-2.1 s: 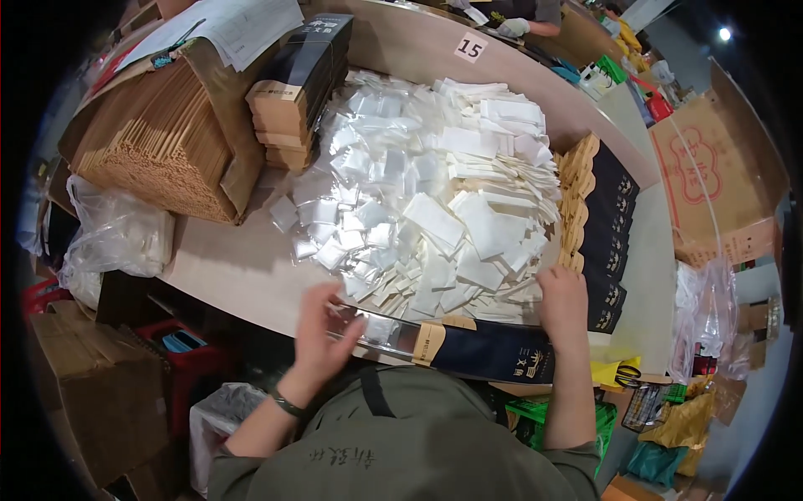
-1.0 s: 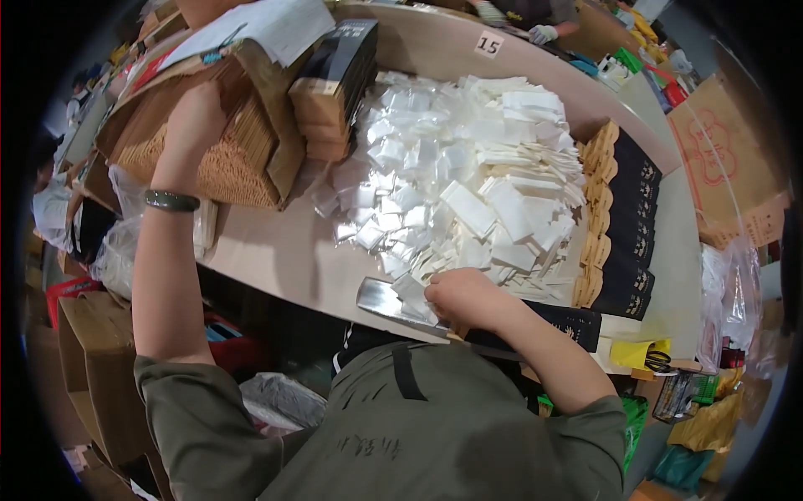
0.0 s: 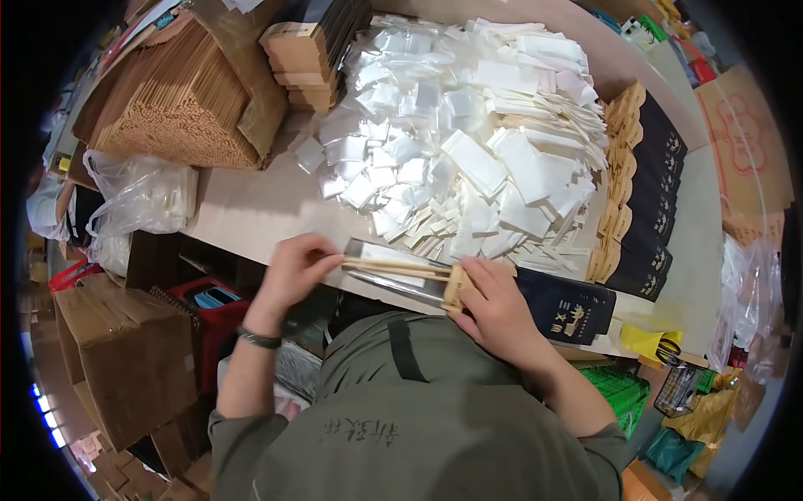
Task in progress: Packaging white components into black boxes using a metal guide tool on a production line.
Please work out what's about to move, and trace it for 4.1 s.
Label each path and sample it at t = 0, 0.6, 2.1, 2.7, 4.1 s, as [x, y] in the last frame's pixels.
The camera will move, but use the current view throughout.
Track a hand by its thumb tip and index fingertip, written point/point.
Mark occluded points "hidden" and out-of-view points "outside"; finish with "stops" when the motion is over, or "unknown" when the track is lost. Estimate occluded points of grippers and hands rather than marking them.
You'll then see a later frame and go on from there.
metal guide tool: [395, 272] [429, 271] [431, 280] stops
black sleeve with tan flap: [540, 303] [560, 307] [637, 265] stops
folded white napkin: hidden hidden [472, 165] [472, 165] [400, 268]
small clear-wrapped white packet: hidden hidden [353, 187] [400, 270] hidden
left hand: [348, 263]/[343, 263] [420, 298]/[421, 247] [358, 201]/[345, 179] [400, 276]/[403, 252] [145, 200]/[151, 194]
right hand: [457, 315]/[463, 289] [456, 306]/[459, 280] [556, 236]/[562, 241] [546, 261]/[547, 254] [425, 284]/[433, 276]

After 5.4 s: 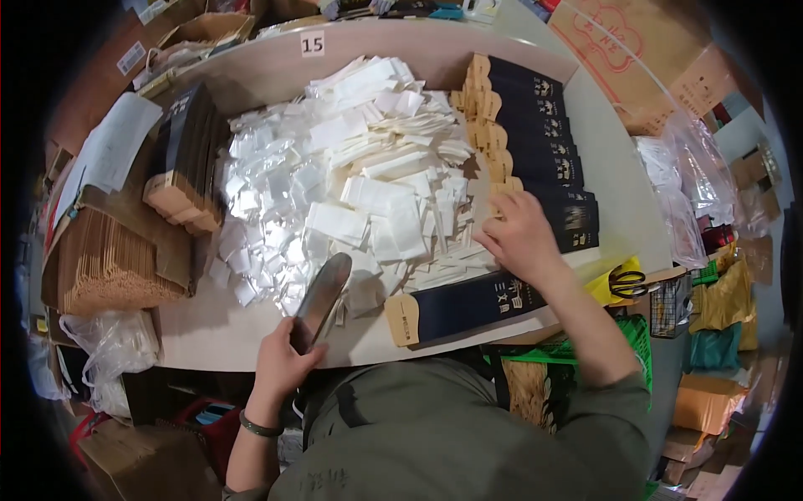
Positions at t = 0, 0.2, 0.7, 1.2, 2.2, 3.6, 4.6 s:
metal guide tool: [320, 302] [438, 359] [354, 333] [299, 343] [299, 343] [299, 343] [349, 327]
black sleeve with tan flap: [467, 307] [486, 298] [479, 298] [445, 312] [464, 308] [458, 314] [542, 218]
folded white napkin: [338, 224] [338, 224] [338, 224] [338, 224] [331, 339] hidden hidden
left hand: [323, 354]/[307, 336] [397, 393]/[399, 356] [333, 365]/[322, 328] [234, 284]/[219, 262] [129, 249]/[119, 245] [358, 344]/[350, 315] [330, 362]/[317, 327]
right hand: [463, 255]/[475, 248] [425, 344]/[418, 320] [393, 321]/[408, 322] [443, 243]/[456, 243] [356, 338]/[349, 335] [375, 349]/[369, 328] [402, 327]/[415, 320]

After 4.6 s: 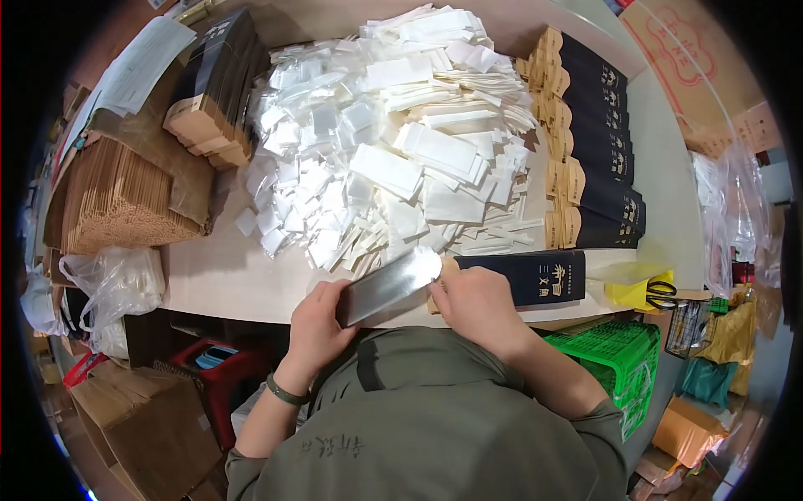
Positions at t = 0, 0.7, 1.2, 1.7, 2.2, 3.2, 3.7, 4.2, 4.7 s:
metal guide tool: [388, 287] [313, 311] stops
black sleeve with tan flap: [521, 279] [466, 291] [466, 291] [466, 291] [466, 291] [490, 287] stops
pair of wooden chopsticks: hidden hidden hidden hidden hidden hidden hidden [324, 292] [370, 269]
folded white napkin: [385, 172] [385, 172] [385, 172] [380, 168] [393, 174] [344, 280] [342, 282] [345, 278] hidden
small clear-wrapped white packet: hidden hidden hidden [283, 212] [360, 298] hidden hidden hidden hidden
left hand: [352, 319]/[344, 280] [244, 204]/[229, 186] [283, 201]/[247, 183] [276, 207]/[275, 192] [363, 292]/[354, 279] [127, 187]/[116, 183] [98, 185]/[94, 174] [257, 301]/[260, 298] [352, 273]/[347, 263]
right hand: [436, 291]/[450, 286] [519, 225]/[522, 219] [509, 217]/[513, 213] [410, 190]/[413, 187] [424, 187]/[423, 181] [378, 290]/[376, 285] [371, 290]/[366, 268] [423, 319]/[427, 297] [412, 310]/[409, 285]

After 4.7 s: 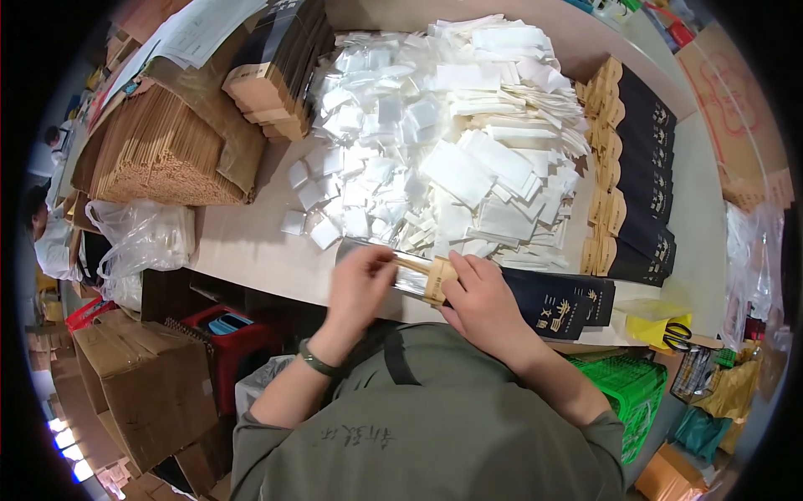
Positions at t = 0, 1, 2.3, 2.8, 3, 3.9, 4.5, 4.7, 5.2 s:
metal guide tool: [401, 272] [401, 243] [387, 300] [387, 300] [387, 300] [387, 300] [387, 300] [410, 283] [530, 358]
black sleeve with tan flap: [529, 299] [635, 251] [635, 251] [635, 251] [635, 251] [635, 251] [635, 251] [635, 251] hidden
black sleeve with tan flap: hidden [554, 297] [512, 296] [512, 296] [512, 296] [529, 295] [538, 298] [541, 301] [645, 221]
folded white napkin: hidden hidden [458, 174] [458, 174] [449, 171] [384, 291] hidden hidden hidden
left hand: [393, 265]/[390, 255] [385, 286]/[367, 271] [380, 293]/[384, 281] [152, 128]/[148, 123] [164, 132]/[168, 124] [310, 287]/[311, 290] [413, 288]/[413, 271] [398, 302]/[395, 258] [457, 366]/[474, 328]
right hand: [446, 311]/[448, 287] [466, 292]/[486, 290] [517, 242]/[519, 236] [515, 236]/[516, 230] [472, 192]/[472, 186] [418, 303]/[427, 291] [442, 310]/[443, 281] [442, 312]/[436, 288] [492, 321]/[491, 288]

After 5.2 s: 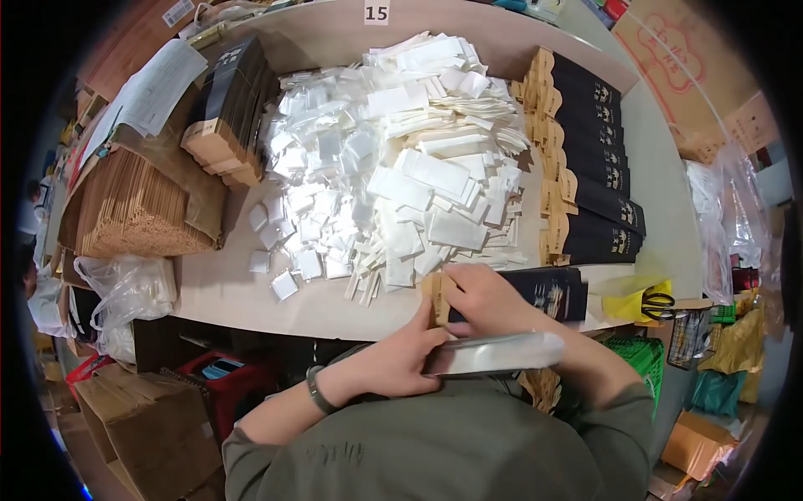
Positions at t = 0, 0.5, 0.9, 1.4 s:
metal guide tool: [492, 354] [386, 305] [354, 313] [354, 313]
black sleeve with tan flap: [527, 294] [514, 289] [476, 296] [476, 296]
left hand: [430, 375]/[442, 336] [355, 342]/[347, 304] [290, 296]/[276, 272] [340, 309]/[340, 300]
right hand: [460, 327]/[453, 295] [424, 294]/[437, 299] [498, 220]/[503, 217] [536, 248]/[539, 243]

